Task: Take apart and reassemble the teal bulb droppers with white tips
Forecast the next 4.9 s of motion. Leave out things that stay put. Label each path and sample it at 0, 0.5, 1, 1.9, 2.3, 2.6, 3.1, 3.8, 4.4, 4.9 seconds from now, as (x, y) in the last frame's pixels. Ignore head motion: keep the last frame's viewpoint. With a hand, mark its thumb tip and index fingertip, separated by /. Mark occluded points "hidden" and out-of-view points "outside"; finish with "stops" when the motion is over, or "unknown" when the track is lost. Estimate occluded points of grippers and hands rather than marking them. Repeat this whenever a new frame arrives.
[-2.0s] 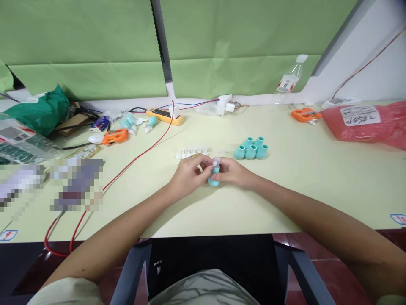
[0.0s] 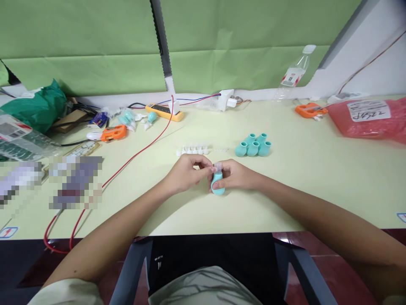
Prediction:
teal rubber bulb: (218, 185) (218, 184) (217, 179) (216, 180) (216, 177) (216, 177) (216, 175) (239, 151) (262, 131) (290, 125)
translucent white dropper tip: (218, 168) (217, 167) (215, 163) (218, 164) (220, 161) (218, 164) (220, 162) (245, 135) (269, 115) (301, 111)
left hand: (217, 170)/(214, 174) (209, 170)/(211, 172) (208, 169)/(209, 171) (217, 168)/(215, 169) (211, 166)/(214, 169) (210, 167)/(211, 171) (212, 167)/(216, 169) (203, 168)/(204, 170) (207, 173)/(208, 177) (231, 143)/(231, 147)
right hand: (214, 190)/(211, 181) (213, 188)/(211, 181) (211, 186)/(213, 177) (212, 187)/(212, 178) (209, 182)/(215, 173) (209, 184)/(218, 175) (209, 182)/(216, 173) (229, 149)/(232, 148) (253, 126)/(258, 125) (281, 118)/(287, 119)

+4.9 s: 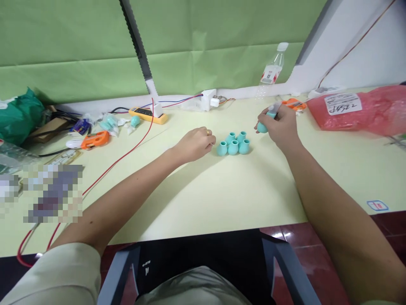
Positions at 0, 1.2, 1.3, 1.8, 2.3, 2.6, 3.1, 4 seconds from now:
teal rubber bulb: (265, 124) (260, 127) (260, 127) (220, 164) (214, 173) (211, 174) (213, 172) (212, 168)
translucent white dropper tip: (273, 109) (267, 112) (267, 112) (212, 161) (207, 168) (205, 169) (158, 130) (155, 150)
left hand: (210, 144)/(212, 148) (209, 151)/(209, 154) (209, 151)/(210, 153) (207, 164)/(207, 154) (206, 168)/(206, 168) (207, 166)/(206, 168) (155, 124)/(154, 131) (154, 147)/(155, 152)
right hand: (256, 117)/(261, 117) (251, 119)/(255, 122) (251, 119)/(256, 121) (211, 177)/(213, 176) (207, 187)/(204, 185) (203, 186)/(205, 187) (203, 181)/(204, 183) (205, 177)/(207, 178)

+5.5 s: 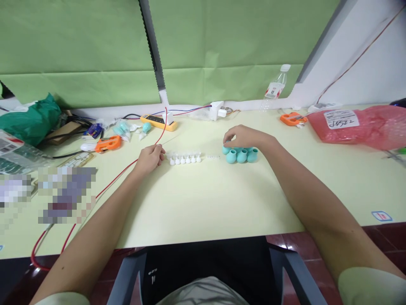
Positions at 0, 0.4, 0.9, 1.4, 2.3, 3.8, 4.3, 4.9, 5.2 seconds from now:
left hand: (161, 146)/(165, 154) (162, 146)/(165, 154) (161, 145)/(165, 154) (161, 144)/(165, 154) (178, 161)/(174, 171) (193, 180)/(185, 190) (194, 181)/(185, 190) (197, 173)/(196, 174) (198, 171)/(200, 164)
right hand: (228, 145)/(226, 146) (228, 143)/(228, 145) (230, 142)/(232, 144) (233, 142)/(228, 143) (229, 141)/(223, 148) (206, 184)/(209, 187) (207, 183)/(211, 188) (227, 151)/(223, 156) (236, 155)/(236, 152)

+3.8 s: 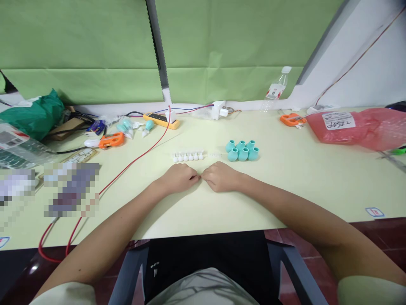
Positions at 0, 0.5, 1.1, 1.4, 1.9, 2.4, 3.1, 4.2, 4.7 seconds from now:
teal rubber bulb: (233, 154) (233, 154) (233, 154) (233, 154) (228, 148) (210, 168) (211, 165) stops
translucent white dropper tip: hidden hidden hidden hidden hidden hidden (201, 150) (203, 160) (204, 161)
left hand: (196, 177)/(188, 186) (197, 177)/(188, 185) (200, 169)/(199, 171) (201, 167)/(202, 161) (195, 161)/(196, 155) (198, 145)/(200, 144) (200, 145)/(201, 148) (201, 155)/(202, 160) (201, 158)/(206, 159)
right hand: (209, 180)/(211, 184) (209, 180)/(213, 184) (229, 148)/(225, 153) (238, 152)/(238, 150) (233, 151)/(233, 143) (209, 173)/(207, 171) (210, 169)/(210, 169) (203, 168)/(204, 170) (207, 166)/(205, 169)

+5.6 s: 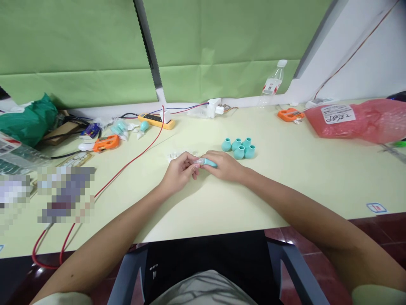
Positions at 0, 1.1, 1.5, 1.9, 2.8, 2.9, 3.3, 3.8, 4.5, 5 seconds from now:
teal rubber bulb: (210, 164) (210, 169) (212, 165) (219, 176) (223, 194) (223, 194) (223, 194) (220, 184) (205, 175) (205, 177)
translucent white dropper tip: (199, 162) (200, 169) (202, 167) (206, 173) (207, 193) (207, 194) (206, 194) (205, 180) (204, 160) (203, 162)
left hand: (202, 164)/(199, 163) (200, 171)/(201, 174) (201, 169)/(204, 171) (202, 172)/(212, 174) (218, 152)/(219, 154) (219, 152)/(219, 154) (218, 152)/(217, 154) (213, 152)/(217, 153) (197, 166)/(199, 165) (199, 167)/(200, 166)
right hand: (203, 166)/(200, 164) (204, 174)/(205, 175) (202, 177)/(204, 175) (206, 171)/(212, 180) (217, 205)/(216, 203) (216, 205)/(217, 203) (217, 205)/(217, 203) (215, 190)/(213, 189) (199, 175)/(198, 172) (198, 180)/(196, 172)

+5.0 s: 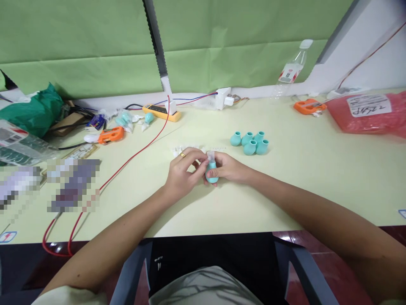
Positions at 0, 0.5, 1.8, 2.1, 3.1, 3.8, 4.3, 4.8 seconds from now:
teal rubber bulb: (213, 173) (212, 171) (212, 176) (210, 176) (210, 176) (213, 170) (221, 186) (222, 184)
translucent white dropper tip: (211, 157) (211, 157) (213, 161) (211, 161) (212, 163) (210, 162) (220, 175) (221, 174)
left hand: (207, 162)/(208, 161) (210, 161)/(208, 156) (213, 166)/(216, 160) (212, 166)/(215, 160) (213, 168)/(217, 162) (213, 166)/(212, 161) (219, 143)/(221, 145) (224, 144)/(223, 148)
right hand: (206, 176)/(203, 168) (205, 175)/(205, 171) (204, 179)/(205, 180) (202, 178)/(204, 180) (202, 177)/(205, 177) (201, 178)/(203, 178) (223, 199)/(218, 198) (224, 198)/(219, 196)

